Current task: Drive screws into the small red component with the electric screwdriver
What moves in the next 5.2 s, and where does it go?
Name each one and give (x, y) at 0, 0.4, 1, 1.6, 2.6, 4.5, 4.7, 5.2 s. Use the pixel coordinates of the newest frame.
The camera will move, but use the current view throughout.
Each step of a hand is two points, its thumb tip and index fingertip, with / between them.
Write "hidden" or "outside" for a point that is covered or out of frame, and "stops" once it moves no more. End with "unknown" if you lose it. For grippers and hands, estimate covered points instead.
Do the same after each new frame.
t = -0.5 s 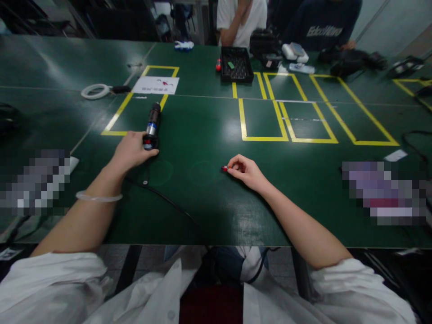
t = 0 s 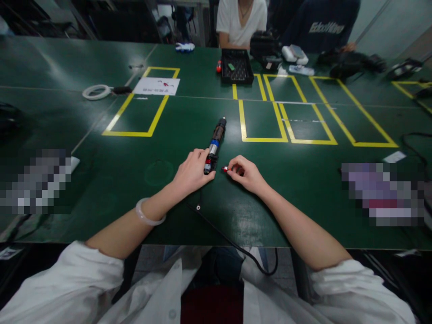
black electric screwdriver: (215, 145) (227, 150) (228, 149) (223, 145) (133, 120) stops
small red component: (225, 169) (227, 169) (224, 170) (210, 167) (128, 137) hidden (193, 149) (227, 169)
left hand: (213, 172)/(211, 152) (221, 177)/(221, 157) (226, 175)/(221, 157) (211, 168)/(207, 150) (133, 140)/(119, 127) unknown

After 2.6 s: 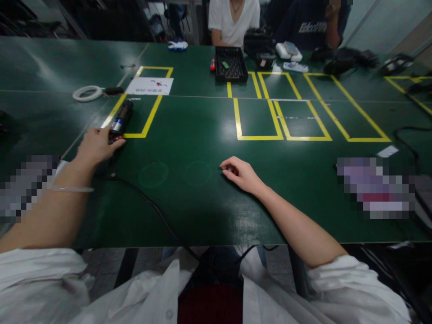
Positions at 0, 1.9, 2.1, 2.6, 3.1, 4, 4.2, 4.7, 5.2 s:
small red component: (119, 139) hidden (186, 149) (221, 169) (220, 166) (219, 167) stops

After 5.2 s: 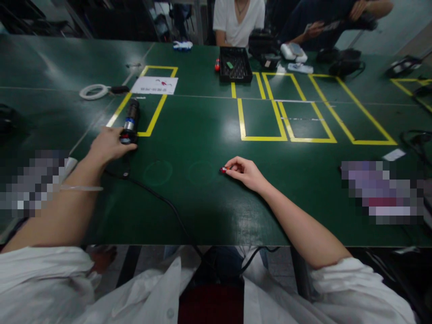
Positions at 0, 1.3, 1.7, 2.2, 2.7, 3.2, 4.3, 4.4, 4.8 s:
black electric screwdriver: (130, 121) (226, 151) (228, 150) (219, 145) (147, 126) (132, 121) stops
small red component: (223, 170) (225, 169) (227, 170) (214, 167) (144, 145) (128, 140) (226, 163) (227, 165) (225, 168)
left hand: (141, 145)/(127, 135) (222, 176)/(222, 155) (228, 175)/(222, 154) (215, 169)/(212, 149) (150, 147)/(139, 133) (133, 141)/(124, 126) (226, 166)/(223, 160) (226, 169)/(225, 163) (225, 171)/(223, 159)

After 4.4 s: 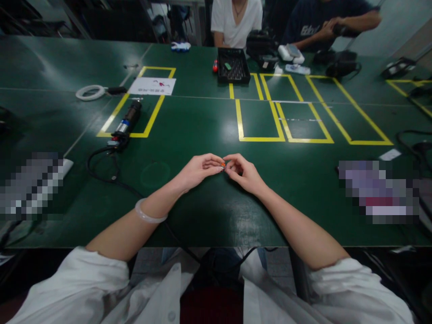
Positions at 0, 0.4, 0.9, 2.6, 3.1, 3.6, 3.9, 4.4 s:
black electric screwdriver: (126, 124) (126, 124) (126, 124) (126, 123) (165, 134) (217, 149) (222, 152) (226, 149)
left hand: (224, 170)/(223, 164) (222, 172)/(220, 160) (222, 170)/(222, 160) (130, 147)/(120, 134) (171, 160)/(163, 141) (216, 178)/(215, 155) (219, 180)/(220, 158) (224, 172)/(218, 159)
right hand: (227, 172)/(223, 163) (223, 173)/(223, 169) (223, 170)/(224, 167) (223, 174)/(224, 169) (223, 173)/(225, 168) (226, 172)/(228, 170) (225, 174)/(225, 174) (226, 169)/(229, 172)

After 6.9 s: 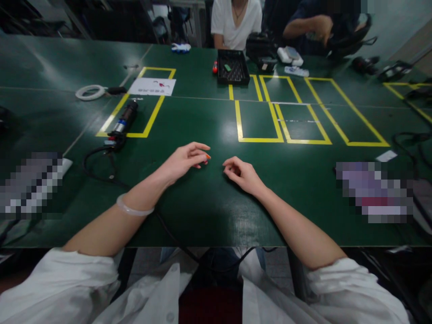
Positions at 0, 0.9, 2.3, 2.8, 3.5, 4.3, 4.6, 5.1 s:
black electric screwdriver: (122, 123) (122, 123) (122, 123) (153, 132) (223, 152) (226, 151) (223, 150) (153, 126)
small red component: (207, 160) (222, 168) (220, 170) (218, 171) (222, 171) (224, 171) (217, 170) (151, 143)
left hand: (207, 157)/(208, 150) (221, 172)/(223, 158) (122, 148)/(116, 134) (158, 156)/(151, 140) (218, 179)/(220, 157) (224, 176)/(221, 156) (218, 174)/(217, 154) (157, 145)/(145, 130)
right hand: (225, 173)/(223, 168) (222, 172)/(223, 170) (222, 173)/(223, 169) (221, 173)/(222, 170) (223, 175)/(226, 171) (227, 171)/(228, 171) (225, 173)/(226, 174) (224, 175)/(225, 177)

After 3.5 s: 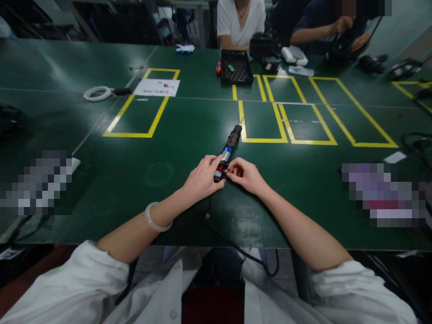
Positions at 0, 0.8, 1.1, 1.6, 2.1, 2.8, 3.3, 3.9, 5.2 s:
black electric screwdriver: (228, 152) (231, 152) (228, 151) (158, 126) (117, 118) (119, 122) stops
small red component: (225, 171) (228, 172) (221, 171) (156, 143) (116, 135) (189, 141) (226, 173) stops
left hand: (221, 179)/(224, 157) (228, 176)/(225, 156) (222, 174)/(221, 155) (162, 145)/(151, 131) (125, 136)/(110, 127) (189, 143)/(189, 135) (227, 174)/(230, 158) (229, 171)/(228, 155) (176, 146)/(168, 125)

